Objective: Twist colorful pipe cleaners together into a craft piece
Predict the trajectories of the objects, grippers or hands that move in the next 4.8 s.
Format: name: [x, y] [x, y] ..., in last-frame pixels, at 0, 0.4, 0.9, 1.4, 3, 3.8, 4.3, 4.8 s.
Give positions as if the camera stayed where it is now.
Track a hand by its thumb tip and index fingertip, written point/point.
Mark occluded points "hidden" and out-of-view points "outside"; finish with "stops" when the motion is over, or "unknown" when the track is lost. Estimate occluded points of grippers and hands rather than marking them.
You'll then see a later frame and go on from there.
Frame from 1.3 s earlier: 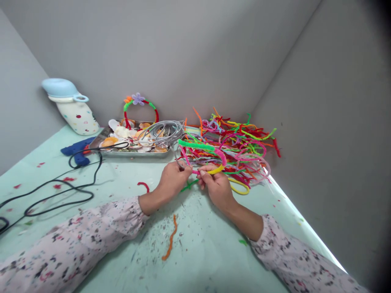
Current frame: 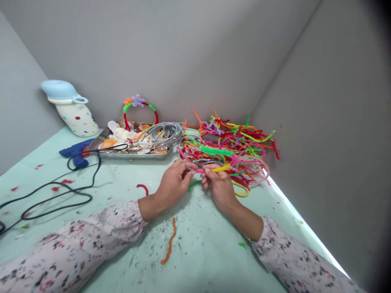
left hand: [193, 171]/[197, 169] [192, 170]/[195, 169] [192, 170]/[195, 169] [192, 170]/[195, 171] [198, 172]/[190, 179] [197, 172]/[192, 180] [196, 172]/[191, 178] [194, 174]/[187, 179]

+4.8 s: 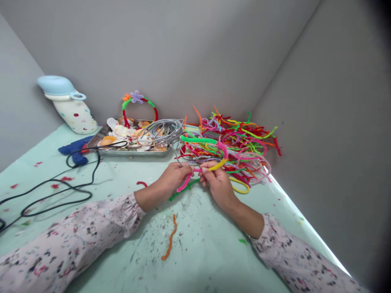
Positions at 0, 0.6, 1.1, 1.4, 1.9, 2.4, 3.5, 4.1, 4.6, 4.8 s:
wire headband wrapped in green, pink and yellow pipe cleaners: [213, 155] [211, 160] [218, 152] [218, 151] [221, 152] [221, 153] [217, 154] [211, 168] [217, 162] [218, 159]
left hand: [194, 171]/[188, 176] [193, 169]/[189, 177] [195, 169]/[195, 172] [196, 169]/[198, 168] [197, 169]/[199, 169] [197, 171]/[199, 171] [196, 166]/[193, 171] [192, 165]/[191, 169] [195, 166]/[192, 171] [195, 166]/[190, 175]

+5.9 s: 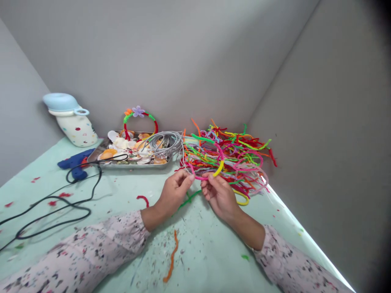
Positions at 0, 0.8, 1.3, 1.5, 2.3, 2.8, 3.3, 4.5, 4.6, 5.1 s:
wire headband wrapped in green, pink and yellow pipe cleaners: [210, 160] [216, 161] [216, 162] [222, 165] [225, 177] [225, 172] [223, 172] [220, 169] [219, 168] [215, 168]
left hand: [194, 176]/[191, 184] [199, 180]/[198, 176] [200, 185]/[203, 182] [198, 183]/[202, 182] [201, 188]/[207, 182] [199, 184]/[200, 182] [199, 182]/[198, 182] [198, 183]/[195, 187] stops
right hand: [209, 175]/[204, 176] [204, 182]/[202, 179] [208, 177]/[205, 181] [207, 178]/[205, 179] [207, 180]/[205, 179] [206, 179]/[205, 178] [205, 179]/[203, 178] [203, 181]/[202, 180] stops

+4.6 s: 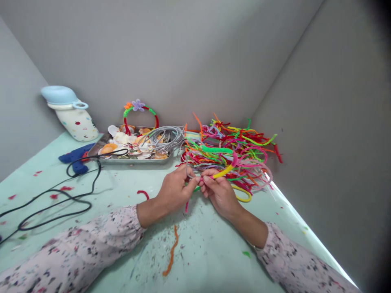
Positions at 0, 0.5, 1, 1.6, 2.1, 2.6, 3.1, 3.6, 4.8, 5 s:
wire headband wrapped in green, pink and yellow pipe cleaners: [221, 164] [216, 163] [213, 165] [210, 168] [218, 161] [217, 158] [219, 160] [220, 163] stops
left hand: [197, 178]/[195, 184] [199, 180]/[194, 184] [197, 182]/[193, 184] [196, 182]/[188, 185] [196, 182]/[195, 185] [198, 179]/[199, 177] [201, 182]/[201, 179] [201, 182]/[200, 180] [202, 181]/[197, 180] [201, 181]/[196, 180]

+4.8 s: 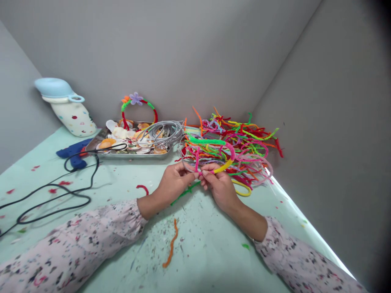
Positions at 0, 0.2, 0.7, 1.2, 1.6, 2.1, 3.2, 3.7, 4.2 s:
wire headband wrapped in green, pink and yellow pipe cleaners: [218, 157] [218, 158] [217, 158] [216, 158] [216, 162] [217, 162] [211, 170] [222, 155] [222, 157]
left hand: [202, 175]/[197, 174] [201, 175]/[196, 174] [200, 174]/[196, 172] [195, 173]/[193, 181] [194, 174]/[191, 183] [196, 174]/[192, 184] [192, 171]/[186, 181] [198, 174]/[196, 172] [198, 175]/[199, 173]

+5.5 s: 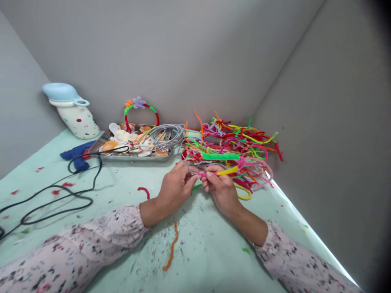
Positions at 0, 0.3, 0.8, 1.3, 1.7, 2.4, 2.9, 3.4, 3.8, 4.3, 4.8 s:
wire headband wrapped in green, pink and yellow pipe cleaners: [224, 165] [224, 166] [222, 161] [219, 160] [217, 160] [215, 160] stops
left hand: [198, 176]/[198, 174] [199, 177]/[198, 176] [198, 175]/[196, 181] [198, 174]/[193, 183] [198, 173]/[192, 183] [200, 174]/[198, 182] [199, 174]/[196, 182] [197, 172]/[193, 180] [198, 172]/[194, 181] stops
right hand: [207, 172]/[206, 171] [207, 173]/[206, 171] [206, 174]/[205, 172] [205, 174]/[204, 173] [204, 175]/[203, 173] [203, 175]/[203, 174] [203, 174]/[201, 173] [201, 173]/[201, 186] stops

